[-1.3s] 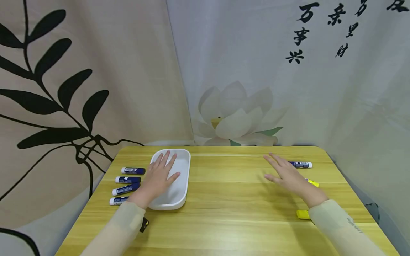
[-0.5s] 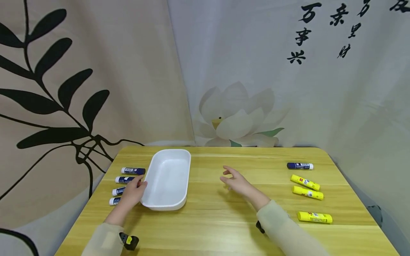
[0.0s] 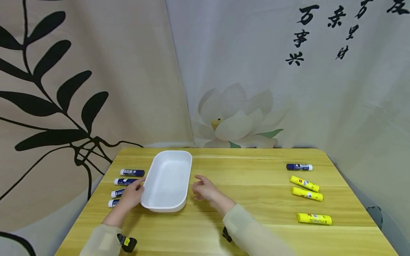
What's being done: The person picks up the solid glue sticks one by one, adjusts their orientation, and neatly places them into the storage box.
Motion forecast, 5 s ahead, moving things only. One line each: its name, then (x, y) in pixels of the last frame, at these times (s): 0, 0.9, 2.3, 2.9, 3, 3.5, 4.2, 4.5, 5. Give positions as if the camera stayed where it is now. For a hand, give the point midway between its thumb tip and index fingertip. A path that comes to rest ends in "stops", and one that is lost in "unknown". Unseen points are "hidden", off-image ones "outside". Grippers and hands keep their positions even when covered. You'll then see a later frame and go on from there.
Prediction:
white plastic storage box: (167, 181) (174, 182) (193, 172) (218, 172) (222, 173) (228, 176) stops
left hand: (140, 181) (143, 186) (157, 172) (182, 169) (185, 169) (193, 171) stops
right hand: (190, 181) (198, 165) (219, 163) (245, 171) (248, 172) (255, 176) (257, 175) (275, 195) (301, 216)

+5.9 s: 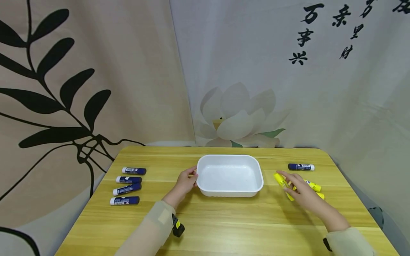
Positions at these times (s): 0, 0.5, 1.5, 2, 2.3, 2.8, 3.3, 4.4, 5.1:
yellow glue stick: (285, 187) (250, 173) (208, 177) (204, 178) stops
yellow glue stick: (319, 196) (319, 196) (319, 196) (319, 196) (319, 196) (319, 196) (319, 196) (282, 175) (244, 169)
right hand: (275, 180) (247, 164) (202, 172) (201, 171) (212, 172) (250, 177) (293, 190) (272, 173) (239, 162)

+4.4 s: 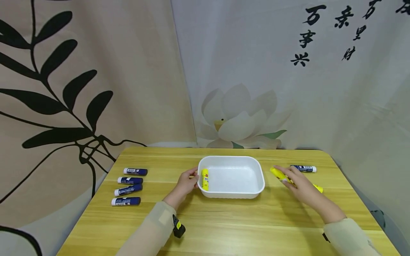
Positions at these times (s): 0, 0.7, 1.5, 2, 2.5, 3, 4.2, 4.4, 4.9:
yellow glue stick: (283, 177) (245, 171) (218, 178) (213, 180) stops
yellow glue stick: (316, 188) (316, 188) (316, 188) (316, 188) (316, 188) (316, 188) (316, 188) (305, 184) (305, 185)
right hand: (274, 174) (240, 164) (213, 172) (208, 175) (210, 171) (224, 170) (287, 176) (292, 178) (296, 180)

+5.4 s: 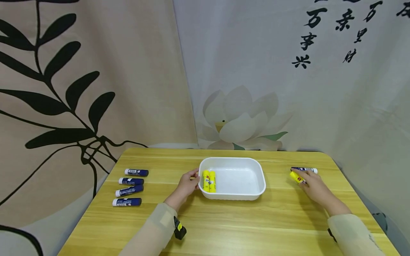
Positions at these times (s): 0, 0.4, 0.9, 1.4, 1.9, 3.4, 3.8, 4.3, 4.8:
yellow glue stick: (300, 180) (292, 174) (275, 170) (253, 172) (234, 179) (219, 182) stops
right hand: (291, 176) (283, 170) (270, 161) (249, 164) (229, 172) (215, 174) (221, 170) (241, 168) (270, 163)

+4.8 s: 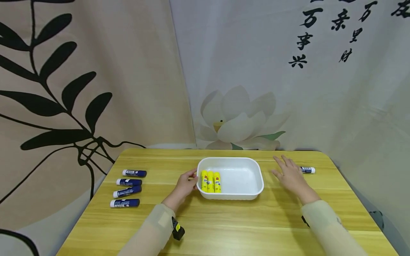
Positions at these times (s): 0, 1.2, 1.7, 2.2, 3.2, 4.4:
navy glue stick with white base: (304, 170) (299, 172) (296, 168) (283, 166) (246, 173) (223, 182)
right hand: (268, 163) (296, 169) (289, 164) (276, 163) (241, 167) (217, 177)

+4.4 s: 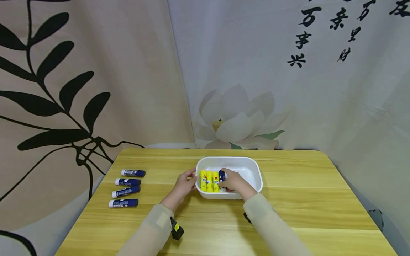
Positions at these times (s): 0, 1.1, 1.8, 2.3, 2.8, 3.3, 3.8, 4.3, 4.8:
navy glue stick with white base: (124, 203) (124, 203) (124, 203) (125, 203) (126, 203) (132, 198) (141, 188) (164, 179) (183, 170)
left hand: (193, 172) (193, 172) (179, 174) (141, 189) (131, 202) (133, 194) (143, 184) (161, 172) (179, 163)
right hand: (216, 176) (257, 167) (256, 172) stops

